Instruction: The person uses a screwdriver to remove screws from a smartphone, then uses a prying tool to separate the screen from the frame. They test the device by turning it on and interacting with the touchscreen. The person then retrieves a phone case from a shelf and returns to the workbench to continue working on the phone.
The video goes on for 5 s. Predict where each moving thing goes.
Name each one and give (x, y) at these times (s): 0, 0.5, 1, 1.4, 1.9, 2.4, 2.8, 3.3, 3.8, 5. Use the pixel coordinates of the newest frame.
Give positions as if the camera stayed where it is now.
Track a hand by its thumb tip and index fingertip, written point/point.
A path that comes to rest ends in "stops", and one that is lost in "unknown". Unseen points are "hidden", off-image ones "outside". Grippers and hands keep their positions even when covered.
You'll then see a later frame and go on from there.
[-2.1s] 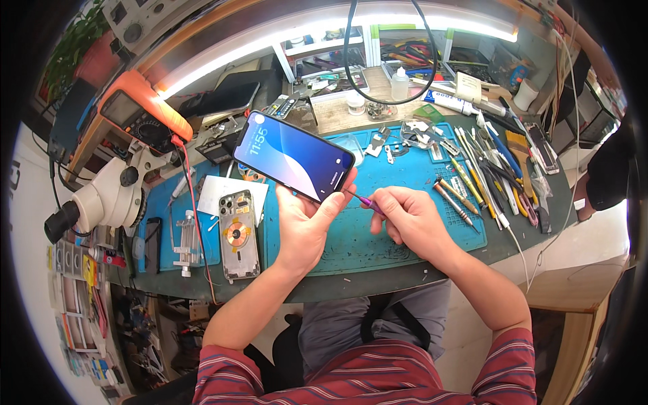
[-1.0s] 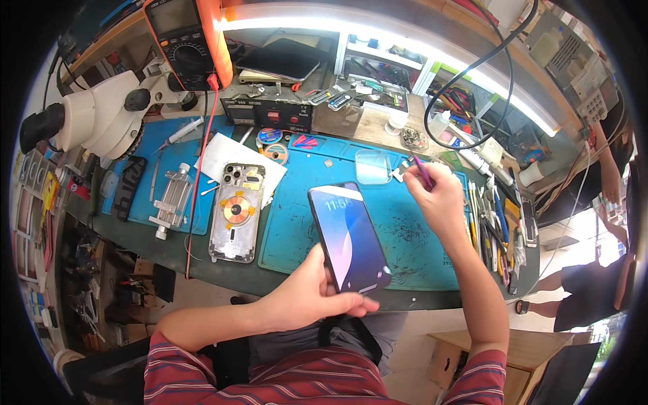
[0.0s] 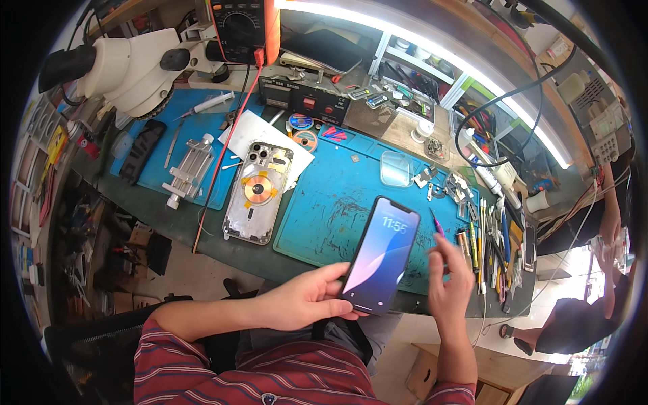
black smartphone: (381, 255) (388, 279) (379, 269) (375, 238) (375, 238) (375, 238) (375, 238) (375, 238) (375, 238) hidden
left hand: (352, 305)/(369, 270) (365, 309)/(371, 287) (326, 235)/(337, 247) (296, 265)/(311, 248) (273, 263)/(277, 242) (266, 256)/(273, 245) (268, 251)/(280, 242) (286, 261)/(306, 258) (316, 285)/(320, 282) (128, 336)/(121, 325)
right hand: (438, 251)/(437, 236) (415, 268)/(397, 263) (399, 252)/(386, 259) (406, 215)/(410, 224) (393, 236)/(402, 243) (386, 242)/(400, 253) (380, 248)/(397, 260) (391, 244)/(404, 252) (455, 233)/(444, 222) (56, 183)/(59, 155)

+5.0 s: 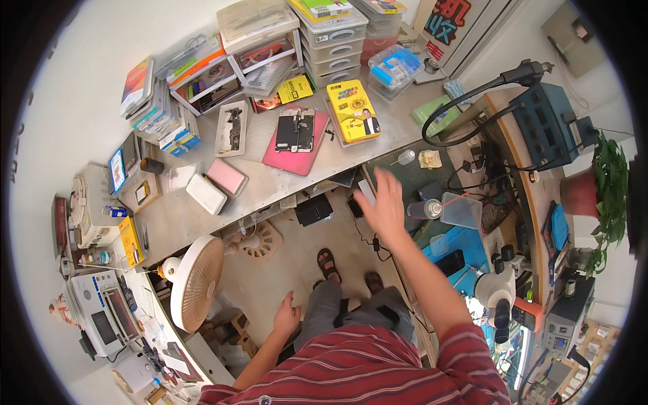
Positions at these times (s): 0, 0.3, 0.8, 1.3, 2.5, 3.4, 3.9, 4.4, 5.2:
yellow screen box: (353, 111) (346, 109) (387, 121) (377, 113) (348, 111) stops
clear plastic box with black cable: (182, 51) (182, 51) (182, 51) (182, 51) (182, 51) (182, 51) (186, 61) (224, 122) (225, 132)
left hand: (300, 306)/(290, 290) (291, 290)/(282, 270) (330, 148)/(325, 138) (349, 141)/(332, 123) (336, 178)/(333, 156) (183, 64)/(199, 75) (185, 66)/(193, 74) (226, 134)/(232, 141) (178, 80)/(188, 86)
right hand: (359, 197)/(378, 170) (337, 142)/(366, 112) (385, 156)/(409, 134) (376, 151)/(399, 126) (348, 145)/(366, 113) (345, 148)/(371, 115) (342, 152)/(365, 124) (334, 155)/(351, 126) (338, 154)/(352, 127)

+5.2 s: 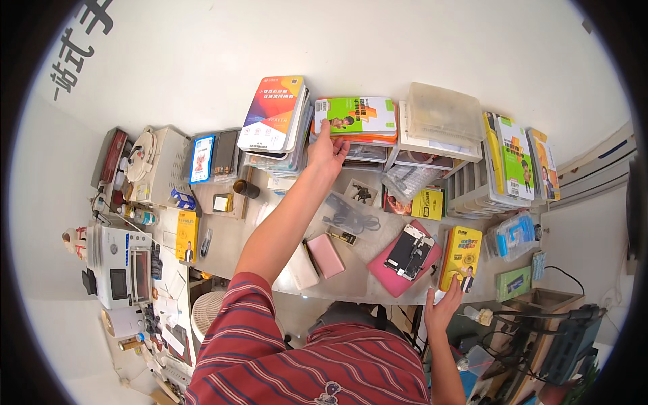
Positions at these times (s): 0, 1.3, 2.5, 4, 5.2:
green and white screen box: (354, 115) (383, 289) (391, 261) (396, 266) (396, 266)
green and white screen box: (515, 157) (515, 157) (515, 157) (542, 180) (560, 178)
left hand: (325, 120)/(331, 130) (358, 285)/(361, 281) (363, 274)/(364, 266) (430, 246)/(426, 239) (487, 169)/(478, 167)
right hand: (431, 291)/(456, 277) (403, 308)/(403, 299) (402, 313)/(401, 307) (556, 209)/(551, 201) (568, 211)/(562, 203)

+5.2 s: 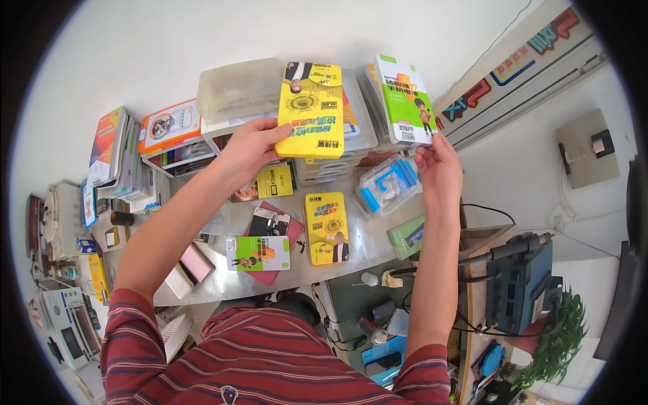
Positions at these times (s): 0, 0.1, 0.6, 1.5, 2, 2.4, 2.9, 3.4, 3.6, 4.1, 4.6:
clear plastic box with black cable: (211, 222) (211, 222) (211, 222) (211, 222) (211, 222) (211, 222) (211, 222) (178, 223) (158, 234) (165, 235) (155, 234)
green and white screen box: (406, 99) (400, 97) (355, 97) (358, 124) (340, 111) (335, 98) stops
yellow screen box: (311, 109) (292, 116) (251, 155) (315, 97) (303, 101) stops
left hand: (288, 123)/(291, 126) (264, 135)/(270, 133) (226, 183)/(228, 164) (311, 112)/(299, 106) (310, 136)/(308, 121) (278, 241)/(270, 225) (176, 211)/(175, 217) (153, 225)/(165, 228) (135, 241)/(145, 243) (141, 240)/(142, 246) (164, 222)/(129, 201)
right hand: (437, 135)/(429, 129) (433, 131)/(425, 126) (393, 128)/(386, 120) (396, 152)/(390, 140) (384, 140)/(380, 127) (376, 130)/(377, 123) (291, 213)/(294, 198) (301, 236)/(304, 220) (300, 241)/(302, 225) (308, 252)/(310, 236) (315, 257)/(316, 241)

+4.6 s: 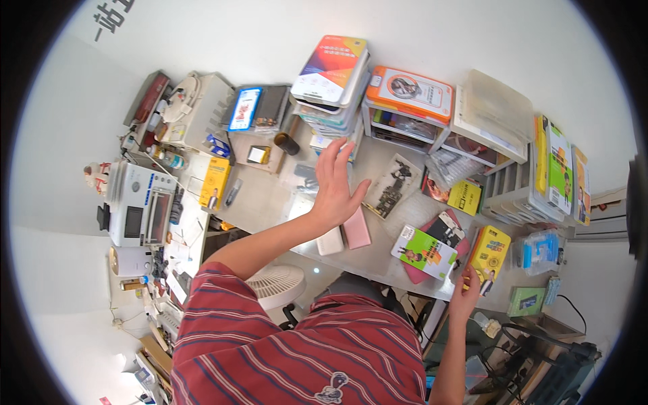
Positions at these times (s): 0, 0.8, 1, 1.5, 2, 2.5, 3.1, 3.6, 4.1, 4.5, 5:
red, purple and white screen box: (330, 69) (317, 56) (318, 58) (340, 70) (327, 61) (331, 66) stops
left hand: (364, 179)/(343, 139) (314, 72)/(275, 53) (317, 72)/(276, 53) (364, 128)/(317, 77) (334, 94)/(325, 62) (405, 258)/(429, 224) (398, 266)/(426, 233) (409, 264)/(415, 229) (408, 276)/(421, 240) (406, 272)/(420, 238) (398, 230)/(402, 213)
right hand: (461, 279)/(469, 266) (454, 291)/(466, 277) (453, 290)/(464, 277) (444, 287)/(454, 274) (435, 285)/(446, 271) (433, 280)/(447, 268) (438, 279)/(449, 265) (435, 269)/(437, 263) (429, 269)/(433, 263) (423, 267)/(423, 266) (435, 270)/(435, 269)

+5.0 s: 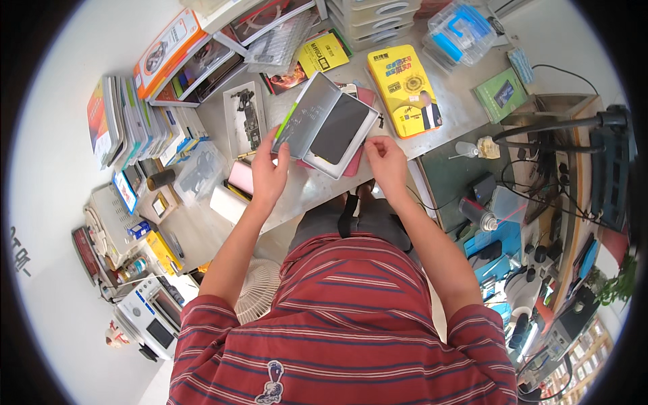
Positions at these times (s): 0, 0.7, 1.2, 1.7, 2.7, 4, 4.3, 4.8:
green and white screen box: (329, 128) (328, 125) (328, 124) (315, 123) (310, 117) (327, 125) stops
black replacement phone screen: (339, 129) (345, 127) (342, 126) (354, 133) (356, 131) (414, 97) stops
left hand: (286, 148)/(278, 130) (300, 159)/(308, 141) (302, 161)/(311, 144) (316, 169)/(306, 145) (317, 145)/(330, 133) (301, 166)/(297, 150) (343, 189)/(351, 181) (396, 259)/(408, 243)
right hand: (366, 144)/(367, 142) (357, 122)/(360, 129) (344, 126)/(350, 137) (366, 133)/(362, 135) (369, 125)/(371, 134) (403, 169)/(408, 157) (451, 292)/(459, 287) (471, 343)/(472, 344)

